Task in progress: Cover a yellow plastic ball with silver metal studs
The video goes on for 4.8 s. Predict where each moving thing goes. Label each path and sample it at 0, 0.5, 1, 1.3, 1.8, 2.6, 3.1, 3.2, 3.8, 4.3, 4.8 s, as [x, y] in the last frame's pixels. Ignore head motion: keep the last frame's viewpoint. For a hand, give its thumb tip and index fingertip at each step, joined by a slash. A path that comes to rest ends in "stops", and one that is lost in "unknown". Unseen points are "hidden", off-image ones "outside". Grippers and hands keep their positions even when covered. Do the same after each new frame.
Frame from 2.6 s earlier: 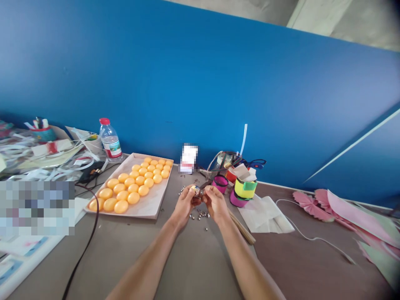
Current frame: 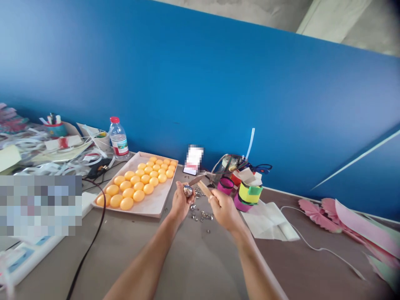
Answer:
hammer with wooden handle: [223, 207] [221, 210] [224, 207] [224, 208] [222, 209] [214, 209] [218, 207] [213, 208] [223, 206] [229, 214] [231, 217]
right hand: [212, 198]/[211, 204] [215, 199]/[216, 206] [215, 198]/[215, 205] [215, 198]/[215, 205] [214, 198]/[215, 206] [211, 197]/[210, 204] [210, 197]/[208, 202] [209, 198]/[207, 204] [216, 193]/[213, 195] [218, 201]/[216, 200] [199, 206]/[198, 199]

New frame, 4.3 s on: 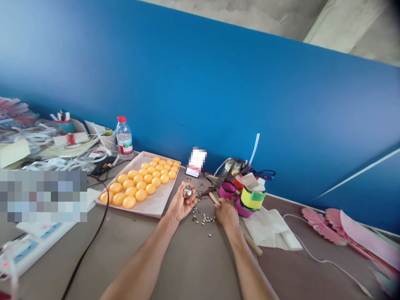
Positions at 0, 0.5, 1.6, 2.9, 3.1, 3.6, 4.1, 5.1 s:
yellow ball with silver studs: [187, 192] [186, 192] [193, 196] [196, 198] [197, 198] [198, 200] [193, 195] [191, 192]
left hand: [184, 182]/[190, 188] [186, 184]/[189, 188] [192, 186]/[197, 193] [196, 189]/[200, 195] [197, 190]/[200, 196] [200, 191]/[201, 197] [188, 185]/[196, 192] [187, 185]/[195, 188]
right hand: [219, 205]/[218, 203] [200, 209]/[199, 202] [205, 198]/[205, 203] [200, 202]/[200, 203] [200, 202]/[200, 203] [199, 201]/[202, 205] [205, 206]/[204, 201] [206, 211]/[203, 211]

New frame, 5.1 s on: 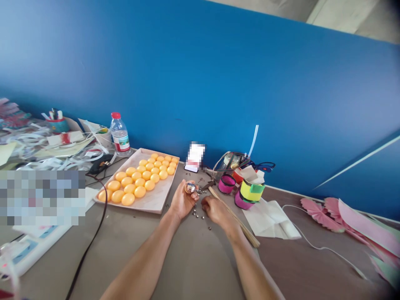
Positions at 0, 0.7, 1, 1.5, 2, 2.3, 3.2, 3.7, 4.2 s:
yellow ball with silver studs: [190, 187] [191, 187] [190, 187] [194, 188] [197, 189] [198, 189] [200, 192] [195, 188] [196, 188]
left hand: [186, 180]/[193, 183] [188, 181]/[194, 183] [188, 180]/[193, 182] [193, 183]/[196, 182] [195, 186]/[199, 183] [197, 187]/[201, 183] [202, 190]/[203, 187] [192, 183]/[195, 180] [194, 187]/[194, 182]
right hand: [206, 205]/[202, 206] [202, 206]/[200, 209] [208, 200]/[201, 198] [206, 194]/[205, 193] [204, 194]/[204, 193] [204, 193]/[204, 193] [203, 194]/[206, 196] [204, 204]/[202, 200] [200, 205]/[197, 206]

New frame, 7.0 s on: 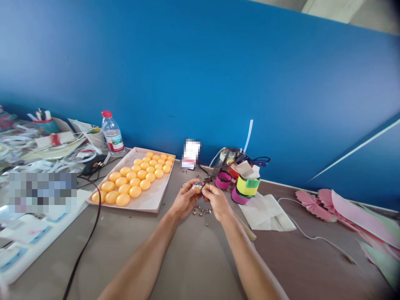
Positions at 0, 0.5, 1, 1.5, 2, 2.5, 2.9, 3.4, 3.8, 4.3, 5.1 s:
left hand: [197, 188]/[198, 182] [200, 189]/[200, 184] [189, 181]/[191, 177] [190, 184]/[191, 177] [193, 187]/[192, 178] [196, 188]/[196, 179] stops
right hand: [203, 190]/[204, 193] [202, 190]/[205, 192] [200, 203]/[199, 201] [201, 202]/[197, 204] [203, 192]/[203, 191] [203, 189]/[203, 188] stops

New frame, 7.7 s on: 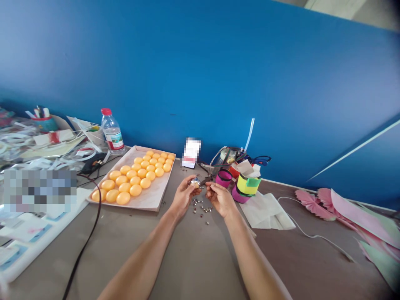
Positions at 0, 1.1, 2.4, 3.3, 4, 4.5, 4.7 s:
left hand: [196, 184]/[195, 177] [196, 185]/[195, 177] [202, 189]/[199, 178] [201, 190]/[199, 181] [196, 184]/[196, 177] [190, 181]/[193, 175] [188, 179]/[192, 177]

